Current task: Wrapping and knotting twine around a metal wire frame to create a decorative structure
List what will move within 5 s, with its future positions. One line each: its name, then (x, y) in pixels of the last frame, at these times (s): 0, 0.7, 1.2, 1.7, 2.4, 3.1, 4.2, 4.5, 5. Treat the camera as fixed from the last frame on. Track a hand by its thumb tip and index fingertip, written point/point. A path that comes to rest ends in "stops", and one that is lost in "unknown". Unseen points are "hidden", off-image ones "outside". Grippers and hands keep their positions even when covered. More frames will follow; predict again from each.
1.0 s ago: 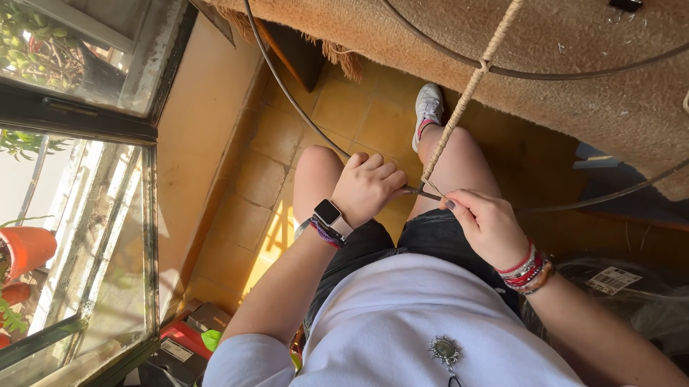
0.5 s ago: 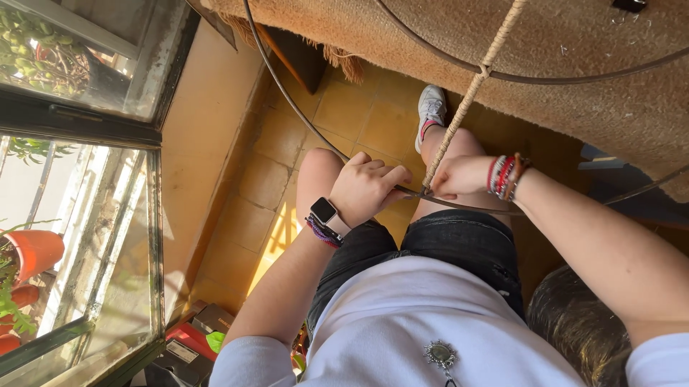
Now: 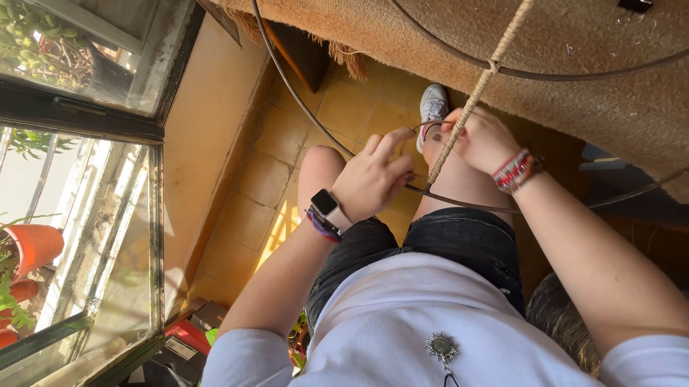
beige twine strand: (433, 124) (441, 183) (430, 148) (435, 195) (427, 181) (406, 200) (432, 185) (408, 195) (432, 186)
left hand: (410, 178)/(406, 170) (419, 191)/(410, 178) (421, 174)/(412, 171) (458, 237)/(448, 234) (417, 182)/(421, 182) (433, 207)/(433, 214) (436, 197)/(432, 184) (408, 196)/(412, 196) (432, 181)/(436, 175)
right hand: (438, 145)/(446, 132) (460, 183)/(458, 188) (440, 162)/(442, 154) (443, 199)/(430, 204) (424, 168)/(430, 176) (447, 200)/(443, 199) (442, 196)/(433, 195) (445, 195)/(438, 195) (456, 186)/(463, 172)

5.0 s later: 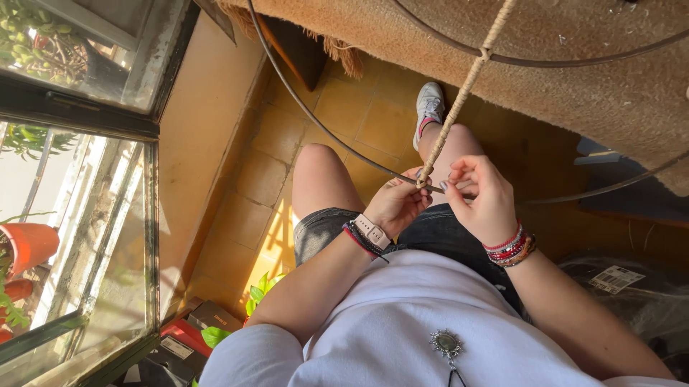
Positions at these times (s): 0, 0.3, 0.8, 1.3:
black binder clip: outside outside outside (495, 115)
left hand: (424, 178)/(428, 171) (404, 183)/(424, 175) (412, 186)/(417, 181) (413, 183)/(419, 178)
right hand: (446, 181)/(453, 167) (444, 167)/(437, 161) (575, 58)/(608, 12) (489, 132)/(503, 117)

